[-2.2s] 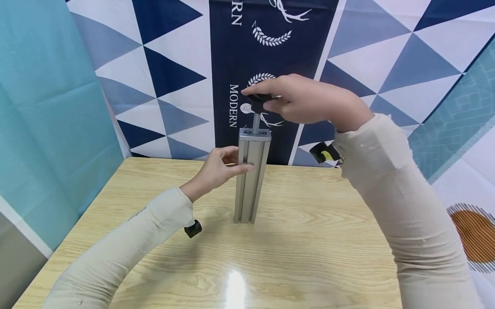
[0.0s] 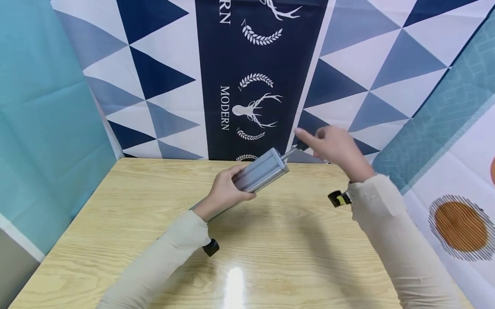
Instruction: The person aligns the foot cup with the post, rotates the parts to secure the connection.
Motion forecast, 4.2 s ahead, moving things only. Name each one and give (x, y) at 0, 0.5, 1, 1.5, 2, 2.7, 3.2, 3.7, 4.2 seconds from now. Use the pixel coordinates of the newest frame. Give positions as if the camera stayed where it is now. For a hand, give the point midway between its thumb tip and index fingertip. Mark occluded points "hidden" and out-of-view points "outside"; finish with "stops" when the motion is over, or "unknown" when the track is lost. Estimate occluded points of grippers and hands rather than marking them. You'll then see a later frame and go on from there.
silver aluminum profile post: (244, 183) (220, 194) (218, 196) (218, 197) (220, 199) (221, 198) (220, 200) (216, 200) (221, 198)
black foot cup with threaded stem: (298, 145) (279, 164) (281, 173) (282, 175) stops
left hand: (262, 180) (241, 192) (239, 196) (239, 197) (243, 198) (243, 198) (243, 198) (239, 199) (243, 197)
right hand: (313, 143) (294, 166) (294, 171) (295, 174) (297, 180) stops

